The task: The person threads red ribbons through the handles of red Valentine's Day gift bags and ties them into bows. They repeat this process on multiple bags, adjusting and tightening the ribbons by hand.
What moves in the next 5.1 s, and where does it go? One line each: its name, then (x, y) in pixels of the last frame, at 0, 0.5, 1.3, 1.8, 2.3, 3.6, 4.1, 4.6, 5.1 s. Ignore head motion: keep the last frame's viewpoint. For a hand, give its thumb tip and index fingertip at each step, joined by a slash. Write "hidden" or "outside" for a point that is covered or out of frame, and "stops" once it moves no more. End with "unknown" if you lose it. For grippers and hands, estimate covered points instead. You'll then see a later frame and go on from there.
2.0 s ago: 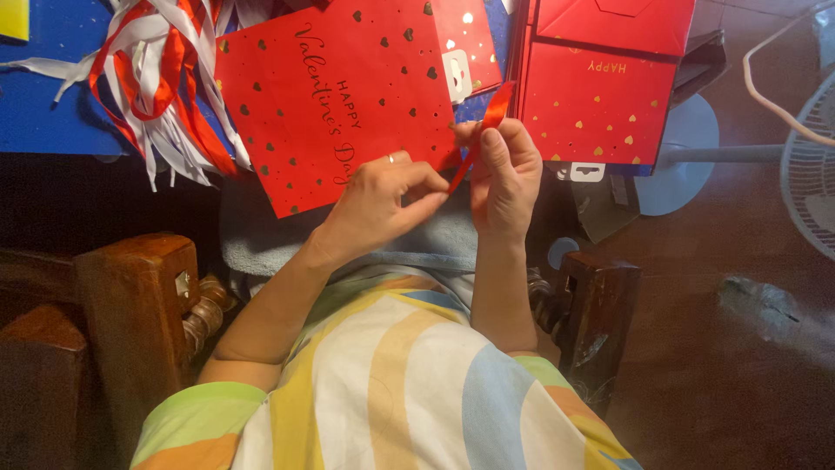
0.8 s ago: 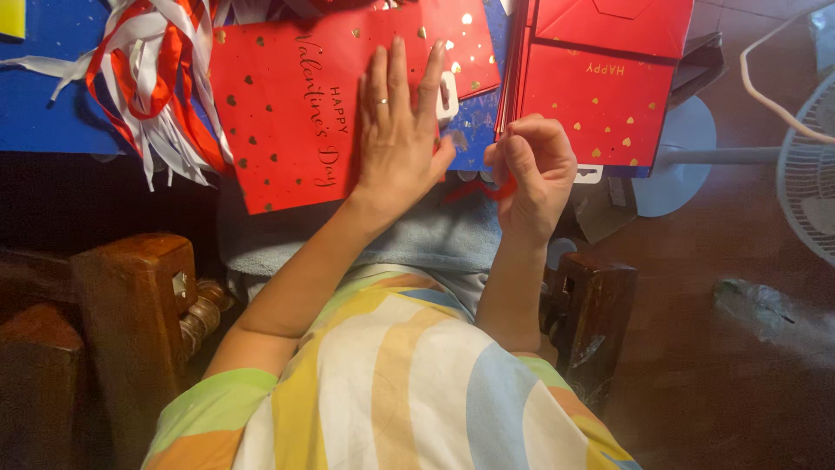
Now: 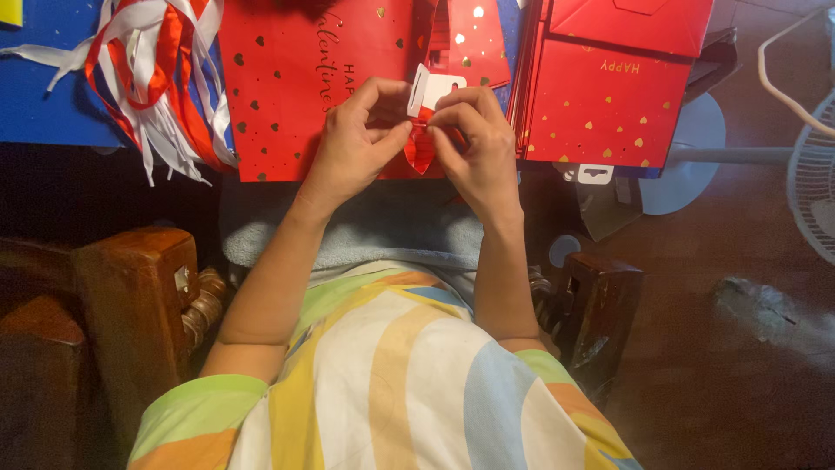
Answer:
red satin ribbon: (424, 120) (428, 122) (415, 117) (421, 118) (417, 108) (388, 93) (401, 87) (383, 78) (362, 83)
left hand: (407, 124)/(408, 94) (399, 116)/(412, 94) (399, 108)/(400, 106) (410, 118)/(409, 97) (408, 102)/(404, 106) (353, 61)/(356, 62) (420, 121)/(412, 114) (392, 86)/(396, 72) (400, 97)/(405, 88)
right hand: (433, 128)/(436, 122) (433, 127)/(437, 122) (435, 126)/(435, 112) (443, 112)/(451, 74) (430, 127)/(431, 107) (433, 129)/(433, 120) (437, 128)/(431, 99) (447, 122)/(447, 83) (455, 112)/(453, 77)

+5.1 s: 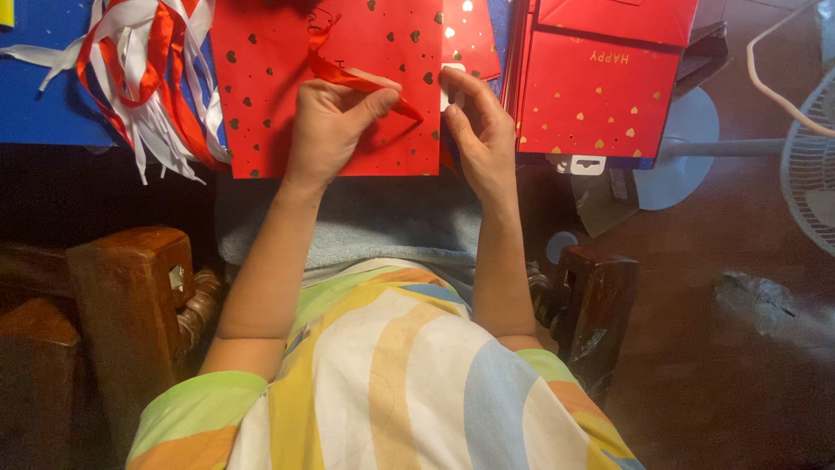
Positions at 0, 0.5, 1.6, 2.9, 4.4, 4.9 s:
red satin ribbon: (355, 81) (336, 77) (374, 128) (379, 63) (393, 80) (389, 82)
left hand: (393, 93)/(397, 85) (269, 42)/(281, 36) (401, 58)/(395, 73) (365, 38)/(374, 23) (394, 69)/(408, 53) (387, 70)/(399, 55)
right hand: (448, 109)/(446, 74) (451, 108)/(449, 73) (461, 58)/(455, 24) (473, 45)/(459, 46) (423, 66)/(427, 27) (419, 69)/(422, 31)

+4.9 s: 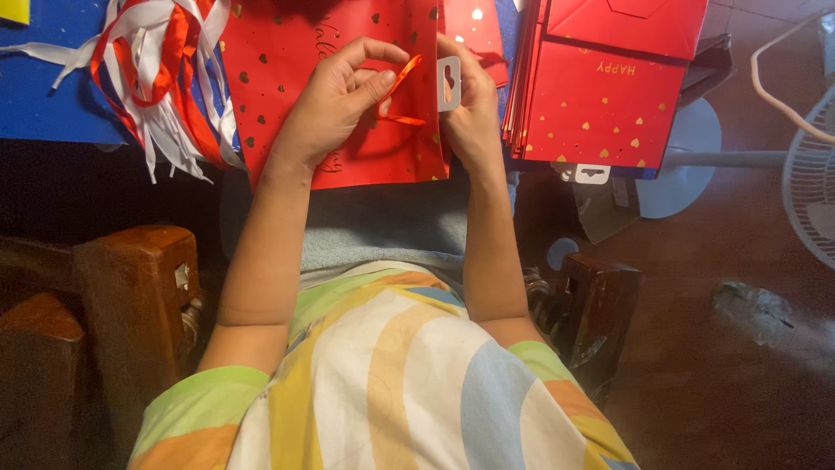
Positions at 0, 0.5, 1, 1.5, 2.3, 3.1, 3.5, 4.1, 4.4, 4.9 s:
red Valentine's gift bag: (337, 84) (338, 82) (337, 82) (329, 88) (392, 119) (390, 115) (396, 138) (441, 134) (448, 140) (355, 38)
red satin ribbon: (397, 86) (414, 90) (425, 87) (443, 66) (448, 150) (428, 145) (436, 160) (457, 172) (470, 179) (292, 10)
left hand: (395, 74)/(407, 59) (393, 73)/(404, 60) (412, 86)/(406, 60) (409, 116)/(395, 51) (384, 209)/(415, 147) (376, 190)/(395, 124) (380, 232)/(419, 166) (460, 256)/(479, 182) (446, 285)/(441, 160) (268, 61)/(270, 56)
right hand: (427, 74)/(430, 36) (478, 49)/(465, 48) (498, 55)/(485, 47) (496, 97)/(498, 82) (435, 229)/(429, 218) (402, 282)/(389, 257) (430, 238)/(442, 233) (526, 240)/(498, 228) (506, 247)/(461, 192) (466, 232)/(436, 124)

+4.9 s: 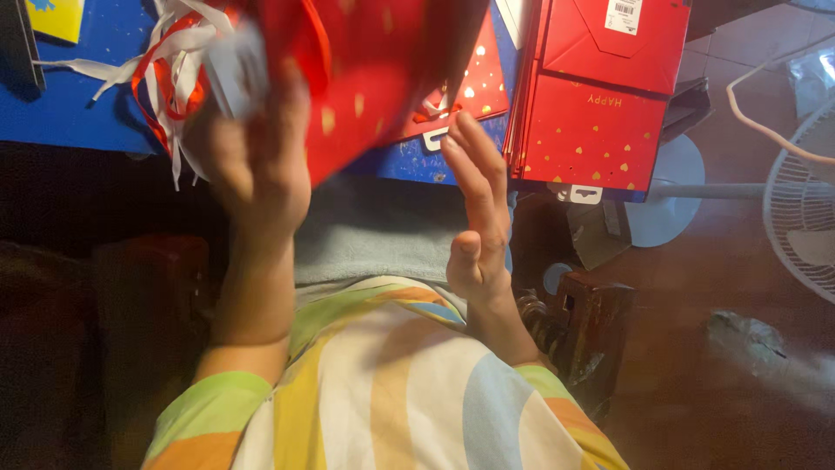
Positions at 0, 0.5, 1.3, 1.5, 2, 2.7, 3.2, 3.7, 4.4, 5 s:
red Valentine's gift bag with barcode: (601, 86) (601, 86) (601, 86) (601, 86) (601, 86) (601, 86) (601, 86) (599, 92) (598, 85) (556, 114)
red satin ribbon: hidden hidden hidden hidden (344, 52) (438, 167) (561, 241) (581, 247) (545, 237) (505, 206)
left hand: (293, 82)/(294, 79) (373, 21)/outside (246, 35)/(238, 19) unknown
right hand: (472, 238)/(443, 143) (431, 189)/(422, 129) (412, 177)/(412, 149) (408, 182)/(407, 154) (404, 172)/(399, 150) (511, 155)/(474, 136) (720, 271)/(666, 250) (673, 249)/(629, 208) (606, 209)/(608, 174) (551, 222)/(554, 196)

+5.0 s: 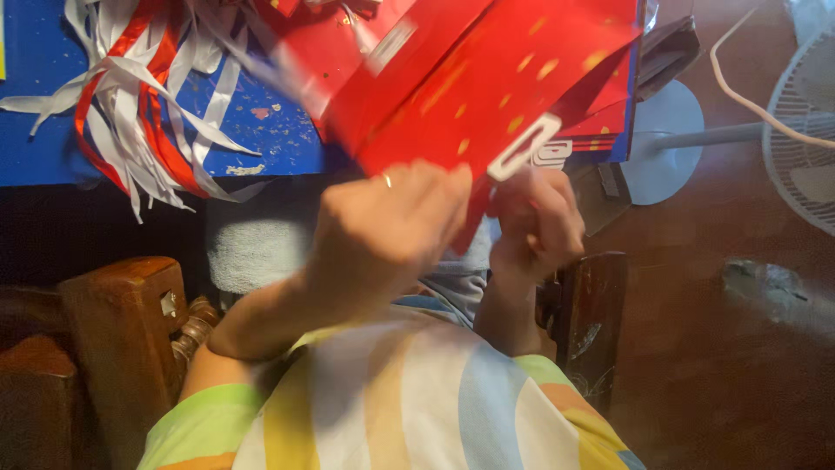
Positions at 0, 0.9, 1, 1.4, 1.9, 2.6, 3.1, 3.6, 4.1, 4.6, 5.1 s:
red Valentine's gift bag with barcode: (476, 85) (359, 94) stops
red satin ribbon: (480, 185) (418, 147) (419, 149) (422, 148) (428, 145) (408, 127) (412, 130) (387, 119) (377, 117) (360, 119) (342, 120)
left hand: (456, 199)/(457, 176) (404, 146)/(403, 136) (408, 149)/(406, 138) (413, 154)/(413, 143) (419, 149)/(419, 133) (386, 112)/(386, 110) (415, 137)/(419, 129) (367, 116)/(380, 112) (344, 107)/(362, 105) (295, 89)/(312, 85) (266, 82)/(282, 75)
right hand: (520, 197)/(520, 169) (433, 144)/(436, 138) (431, 151)/(435, 144) (432, 152)/(437, 147) (438, 148)/(436, 135) (443, 145)/(437, 128) (442, 148)/(436, 126) (442, 148)/(437, 137) (442, 149)/(436, 133) (445, 149)/(436, 129) (439, 149)/(432, 138)

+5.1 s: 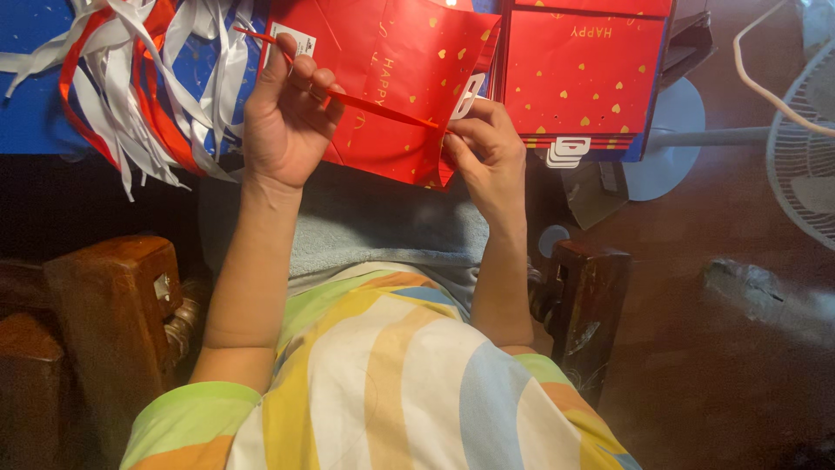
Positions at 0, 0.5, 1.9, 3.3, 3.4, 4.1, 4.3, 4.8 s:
red Valentine's gift bag with barcode: (373, 76) (372, 76) (367, 78) (355, 76) stops
red satin ribbon: (350, 99) (320, 97) (292, 134) (404, 122) (394, 103) (390, 99) (395, 97) (384, 84)
left hand: (269, 53)/(287, 45) (191, 43)/(220, 52) (164, 41)/(195, 7) (424, 64)/(414, 68) (418, 67)/(414, 76) (394, 73)/(388, 96) (397, 79)/(392, 98) (369, 24)/(382, 53)
right hand: (449, 137)/(442, 125) (449, 134)/(440, 122) (462, 122)/(469, 89) (448, 72)/(447, 60) (452, 73)/(452, 64) (510, 92)/(507, 79) (491, 86)/(506, 63) (440, 90)/(455, 64)

